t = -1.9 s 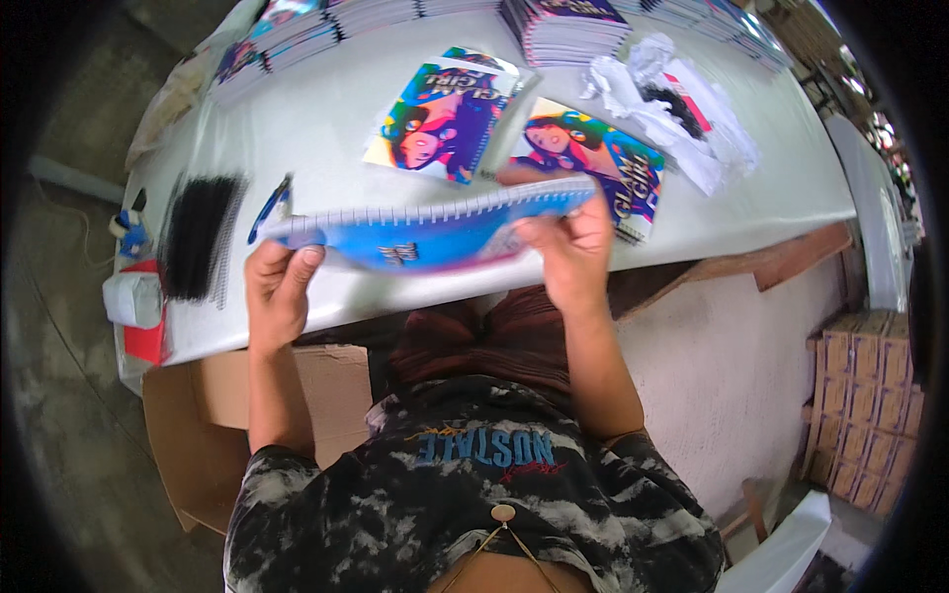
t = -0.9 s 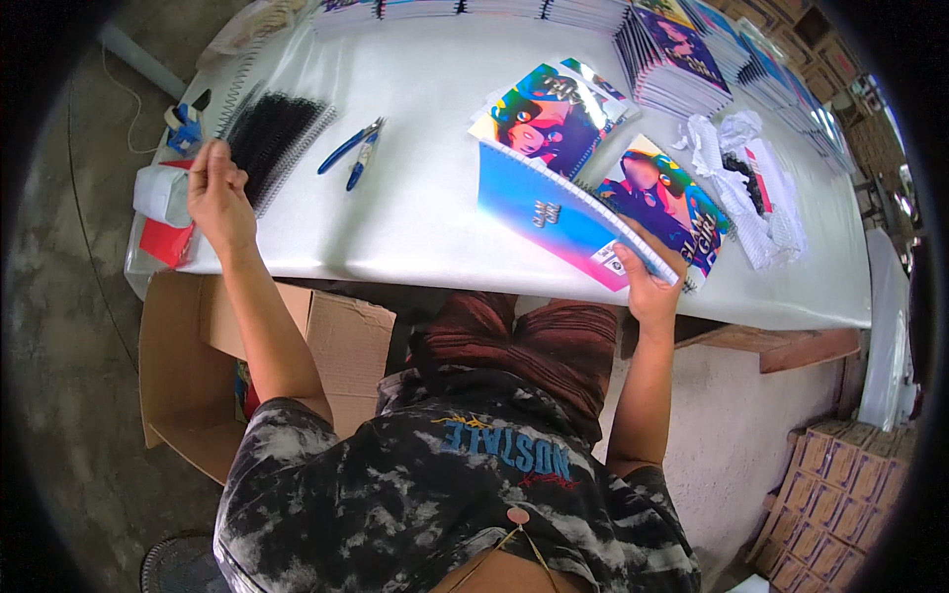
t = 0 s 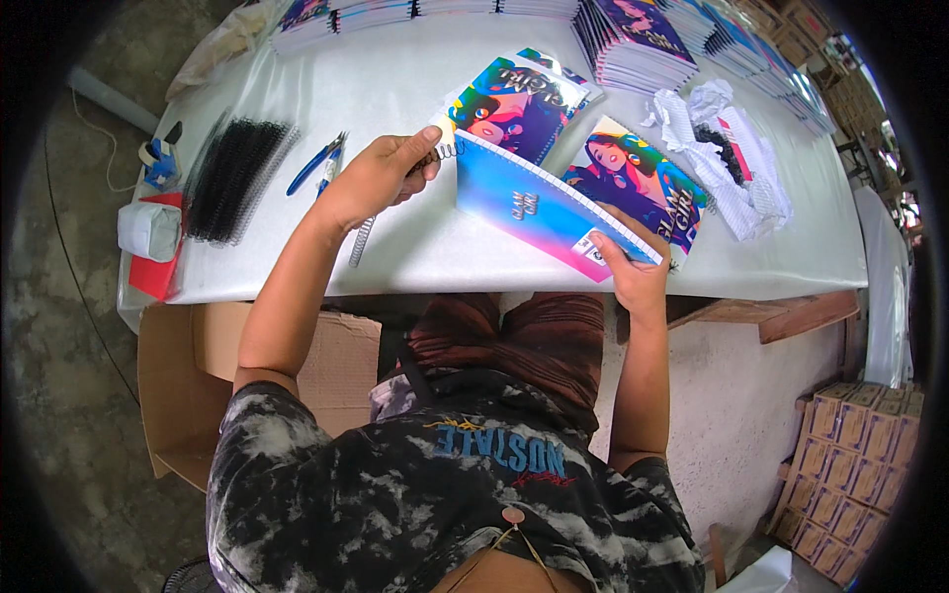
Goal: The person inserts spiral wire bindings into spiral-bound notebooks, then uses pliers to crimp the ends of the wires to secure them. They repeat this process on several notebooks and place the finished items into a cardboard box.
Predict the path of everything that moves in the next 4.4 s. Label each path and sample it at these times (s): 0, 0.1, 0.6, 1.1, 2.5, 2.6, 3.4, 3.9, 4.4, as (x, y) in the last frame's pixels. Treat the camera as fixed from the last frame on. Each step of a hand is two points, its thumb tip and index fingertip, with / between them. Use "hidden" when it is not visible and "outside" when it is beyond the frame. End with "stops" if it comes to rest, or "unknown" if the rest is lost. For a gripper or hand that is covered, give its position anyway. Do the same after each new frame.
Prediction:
colorful Glam Girl notebook: (540, 208) (538, 207) (540, 209) (527, 215) (488, 263) (482, 267) (499, 267) (503, 259) (494, 267)
black spiral binding coil: (383, 196) (385, 194) (341, 131) (334, 137) (358, 178) (355, 176) (385, 188) (412, 173) (401, 189)
left hand: (437, 128)/(424, 176) (435, 125)/(417, 170) (441, 151)/(442, 131) (439, 160)/(458, 124) (441, 286)/(387, 195) (439, 276)/(382, 187) (476, 321)/(453, 216) (482, 331)/(466, 238) (491, 329)/(467, 219)
right hand: (595, 236)/(596, 208) (595, 238)/(594, 211) (594, 231)/(596, 202) (581, 249)/(579, 219) (524, 293)/(526, 265) (520, 296)/(521, 267) (529, 291)/(532, 262) (524, 280)/(525, 251) (507, 284)/(508, 255)

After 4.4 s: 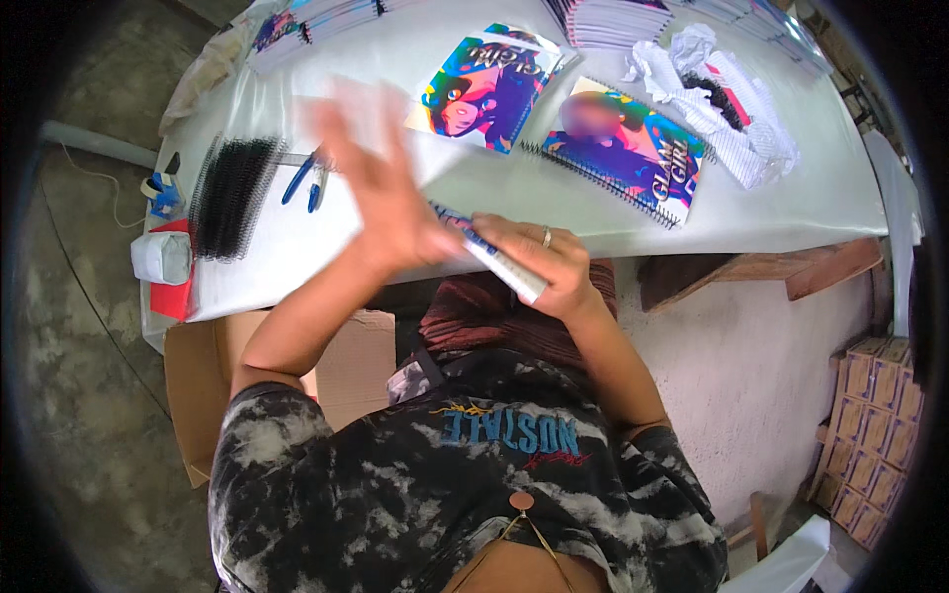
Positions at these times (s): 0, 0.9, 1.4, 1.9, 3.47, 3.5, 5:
colorful Glam Girl notebook: (472, 242) (458, 249) (454, 218) (436, 185) (635, 140) (635, 141) (622, 136)
black spiral binding coil: (371, 181) (396, 185) (418, 190) (432, 168) (615, 179) (614, 180) (599, 171)
colorful Glam Girl notebook: (476, 93) (476, 93) (476, 93) (476, 93) (476, 93) (476, 93) (485, 181)
left hand: (484, 306)/(436, 199) (462, 265)/(388, 170) (500, 213)/(437, 101) (512, 334)/(474, 227) (576, 115)/(571, 104) (575, 116)/(571, 100) (253, 233)/(242, 230)
right hand: (490, 258)/(482, 228) (475, 247)/(461, 216) (475, 235)/(456, 197) (468, 253)/(466, 186) (662, 171)/(679, 172) (661, 172)/(679, 174) (536, 182)/(527, 155)

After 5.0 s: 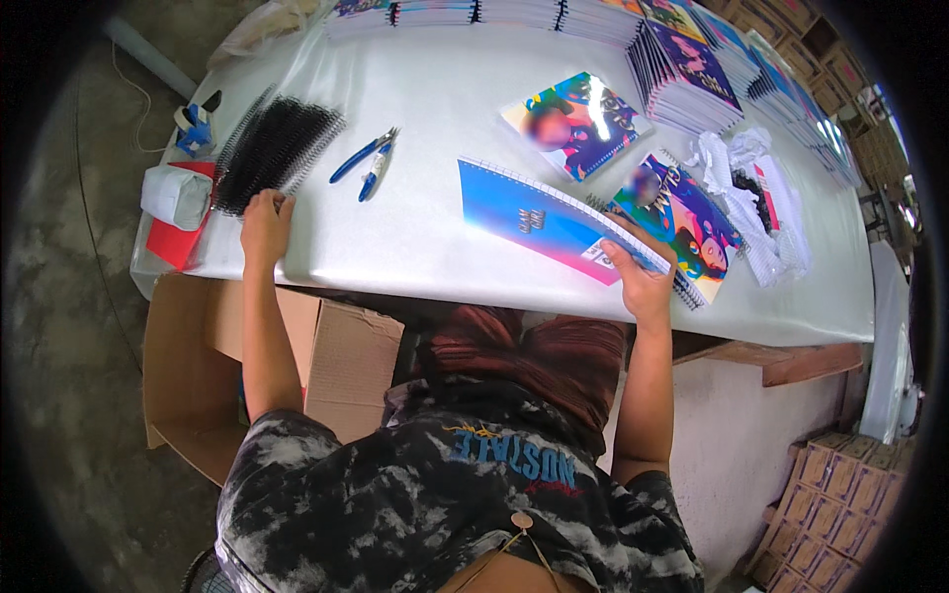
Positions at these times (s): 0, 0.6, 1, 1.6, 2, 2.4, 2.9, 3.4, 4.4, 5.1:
colorful Glam Girl notebook: (546, 225) (559, 217) (558, 217) (554, 226) (542, 231) (537, 239) (526, 247) (525, 264) (513, 275) (530, 277)
black spiral binding coil: hidden (394, 180) (406, 162) (381, 121) (382, 125) (389, 129) (395, 154) (425, 160) (423, 172) (461, 196)
left hand: (288, 200)/(276, 193) (365, 134)/(383, 148) (460, 142)/(455, 169) (474, 156)/(485, 126) (470, 167)/(480, 142) (473, 169)/(491, 130) (495, 223)/(502, 133) (469, 227)/(398, 94) (472, 297)/(449, 189) (514, 356)/(531, 261)
right hand: (604, 246)/(606, 219) (618, 245)/(621, 213) (616, 246)/(619, 216) (611, 254)/(612, 227) (598, 267)/(597, 236) (595, 275)/(592, 243) (579, 284)/(585, 253) (570, 301)/(579, 273) (549, 309)/(556, 278) (563, 306)/(571, 275)

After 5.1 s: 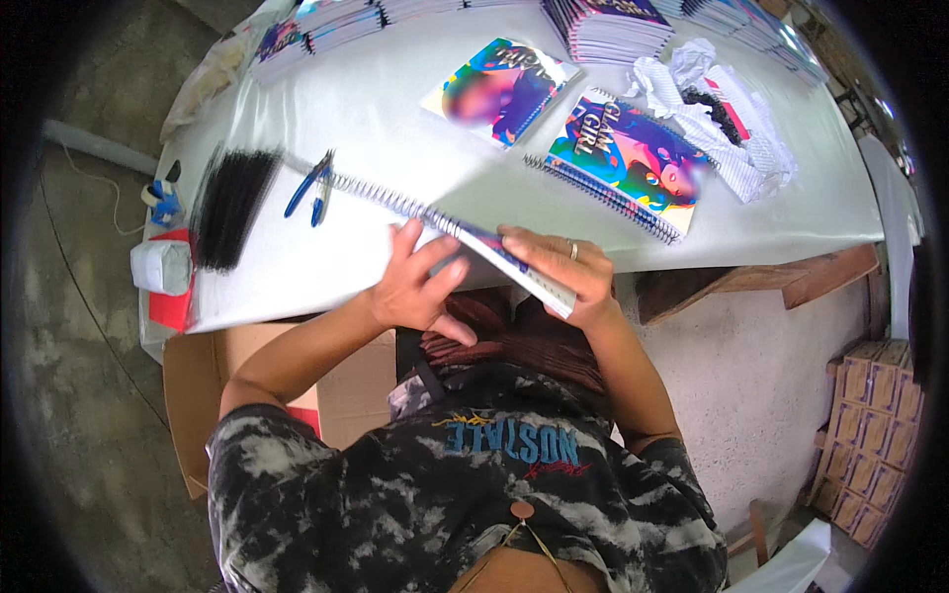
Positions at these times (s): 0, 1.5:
colorful Glam Girl notebook: (486, 251) (458, 206)
black spiral binding coil: (377, 194) (425, 166)
left hand: (478, 333)/(454, 236) (523, 347)/(498, 224)
right hand: (509, 271)/(504, 239) (501, 251)/(488, 211)

